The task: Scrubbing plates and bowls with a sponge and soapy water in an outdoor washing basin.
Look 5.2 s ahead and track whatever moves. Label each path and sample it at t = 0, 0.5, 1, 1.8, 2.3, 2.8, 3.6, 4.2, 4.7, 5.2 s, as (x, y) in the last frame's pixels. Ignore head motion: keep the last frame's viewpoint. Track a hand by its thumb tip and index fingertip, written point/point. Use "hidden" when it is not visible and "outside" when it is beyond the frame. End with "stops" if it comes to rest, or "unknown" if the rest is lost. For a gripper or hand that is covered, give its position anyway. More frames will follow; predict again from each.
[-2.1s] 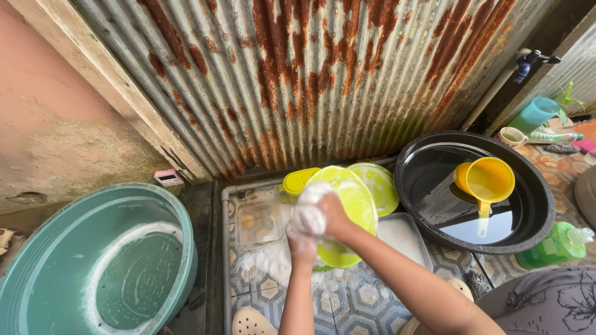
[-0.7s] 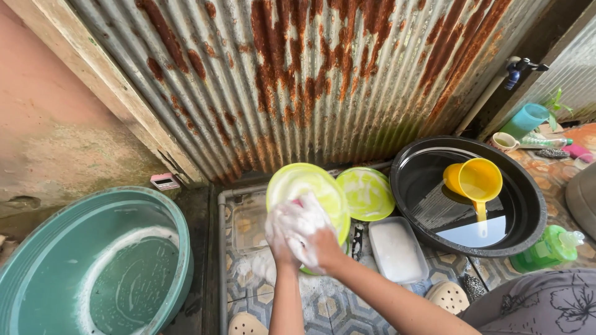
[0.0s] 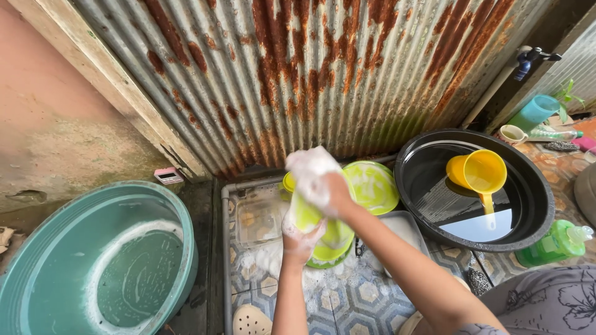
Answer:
lime-yellow scalloped plastic bowl: (322, 221) (326, 209) (326, 201) (332, 212) (303, 194) (310, 215) (336, 203) (322, 194) (354, 179) (356, 186)
foam-covered sponge: (311, 169) (292, 198) (353, 156) (300, 177) (292, 222) (330, 179) (301, 199) (314, 218) (380, 243) (378, 255)
left hand: (326, 223)/(313, 200) (327, 222)/(317, 202) (325, 221)/(319, 204) (289, 210)/(297, 203) (263, 213)/(273, 201) (268, 217)/(272, 215) (285, 211)/(286, 197) (282, 207)/(285, 202) (329, 191)/(325, 192) (284, 262)/(280, 267)
right hand: (303, 179)/(295, 167) (290, 220)/(273, 203) (342, 149)/(341, 154) (292, 201)/(294, 183) (282, 249)/(274, 221) (318, 184)/(315, 167) (300, 218)/(298, 196) (308, 241)/(303, 221) (374, 253)/(377, 235) (374, 263)/(377, 263)

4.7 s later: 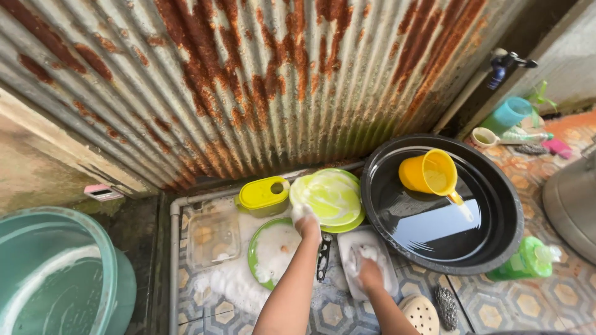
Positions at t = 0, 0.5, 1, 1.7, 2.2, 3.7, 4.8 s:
lime-yellow scalloped plastic bowl: (326, 198) (340, 239) stops
green plastic plate: (277, 252) (277, 252) (274, 265) (268, 251) (300, 196) (281, 241) (307, 250)
foam-covered sponge: (361, 258) (361, 265) (362, 271) (359, 267) (357, 261) (277, 256) (300, 202)
left hand: (303, 204)/(300, 204) (258, 280)/(255, 284) (262, 278)/(261, 278) (250, 266)/(245, 262) (281, 192)/(285, 187) (236, 247)/(248, 230) (258, 241)/(272, 225)
right hand: (354, 269)/(358, 249) (356, 275)/(360, 273) (358, 281)/(361, 279) (355, 276)/(356, 277) (357, 277)/(353, 270) (266, 281)/(250, 247) (282, 227)/(282, 189)

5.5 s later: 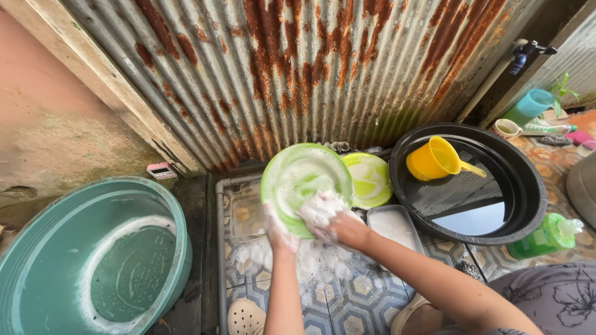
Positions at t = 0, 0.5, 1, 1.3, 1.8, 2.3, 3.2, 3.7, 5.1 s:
green plastic plate: (306, 189) (314, 188) (308, 195) (317, 190) (308, 196) (297, 199) (304, 190) (306, 194) (309, 197)
foam-covered sponge: (320, 210) (304, 218) (310, 226) (307, 216) (312, 224) (323, 215) (317, 214) (307, 225) (313, 210)
left hand: (268, 204)/(278, 193) (280, 207)/(295, 200) (265, 206)/(273, 204) (280, 205)/(286, 203) (265, 206)/(275, 204) (258, 203)/(273, 201) (271, 208)/(288, 196) (267, 209)/(288, 197) (272, 207)/(288, 194)
right hand: (314, 232)/(300, 219) (309, 237)/(301, 231) (316, 239)/(297, 228) (314, 234)/(299, 220) (321, 240)/(307, 233) (320, 237)/(307, 224) (313, 240)/(299, 225) (308, 252)/(300, 229) (312, 213)/(312, 208)

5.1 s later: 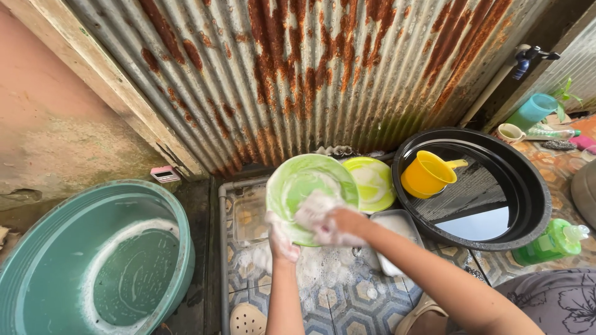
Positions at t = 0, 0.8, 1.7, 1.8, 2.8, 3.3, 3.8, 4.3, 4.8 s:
green plastic plate: (312, 199) (318, 204) (328, 213) (313, 205) (323, 206) (303, 206) (311, 204) (325, 215) (326, 215)
foam-covered sponge: (317, 212) (313, 218) (303, 223) (306, 235) (311, 207) (306, 221) (305, 208) (325, 167) (325, 165)
left hand: (276, 209)/(291, 196) (277, 211)/(290, 201) (282, 210)/(301, 207) (268, 207)/(289, 202) (305, 211)/(304, 202) (264, 214)/(275, 204) (280, 210)/(292, 200) (331, 224)/(321, 205) (329, 225)/(321, 206)
right hand: (315, 215)/(315, 210) (310, 229)/(306, 215) (309, 255)/(290, 213) (318, 248)/(300, 236) (297, 208)/(305, 177) (293, 230)/(293, 204) (297, 222)/(290, 194) (323, 165)/(315, 151) (316, 175)/(307, 163)

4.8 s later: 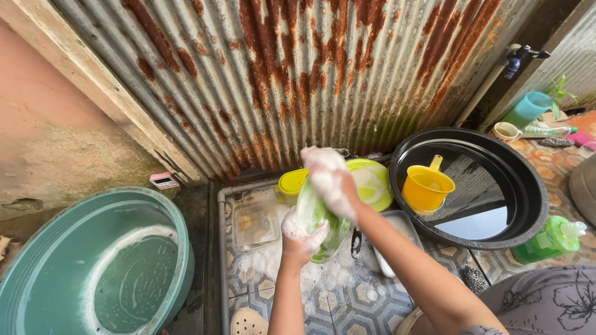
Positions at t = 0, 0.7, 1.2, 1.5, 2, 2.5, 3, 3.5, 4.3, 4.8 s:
green plastic plate: (324, 216) (338, 216) (332, 223) (327, 212) (328, 202) (333, 218) (333, 211) (308, 194) (320, 213) (317, 196)
foam-covered sponge: (322, 166) (339, 163) (314, 179) (330, 161) (355, 162) (319, 169) (302, 193) (295, 222) (299, 235) (296, 213)
left hand: (327, 225)/(319, 206) (330, 228)/(324, 209) (331, 224)/(320, 206) (326, 219)/(320, 204) (314, 212)/(315, 209) (318, 216)/(313, 203) (285, 214)/(292, 203) (268, 218)/(281, 206) (277, 216)/(298, 209) (275, 213)/(292, 199)
right hand: (313, 175)/(305, 164) (324, 171)/(322, 165) (311, 205)/(309, 185) (316, 163)/(313, 157) (346, 152)/(342, 159) (306, 199)/(298, 175) (303, 195)/(308, 181) (296, 228)/(293, 206) (298, 244)/(294, 244) (302, 241)/(295, 223)

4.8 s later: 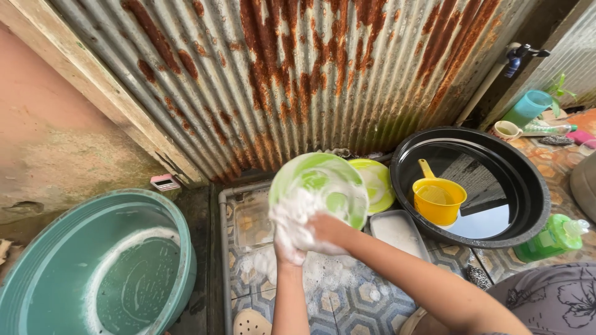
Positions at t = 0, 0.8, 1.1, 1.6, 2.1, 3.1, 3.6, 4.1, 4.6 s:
green plastic plate: (319, 195) (318, 192) (318, 190) (319, 198) (299, 205) (318, 194) (300, 195) (308, 198) (321, 198)
foam-covered sponge: (297, 212) (303, 218) (306, 218) (313, 225) (331, 219) (313, 224) (326, 219) (336, 179) (330, 180)
left hand: (277, 212)/(293, 198) (272, 208)/(288, 195) (275, 215)/(292, 205) (273, 209)/(286, 197) (257, 209)/(273, 195) (277, 214)/(288, 206) (260, 210)/(276, 198) (272, 211)/(289, 199) (282, 209)/(297, 195)
right hand: (303, 241)/(296, 222) (310, 244)/(304, 231) (313, 241)/(301, 235) (318, 249)/(309, 242) (332, 237)/(309, 234) (318, 245)/(313, 236) (317, 242)/(297, 219) (332, 214)/(316, 199) (309, 212)/(314, 189)

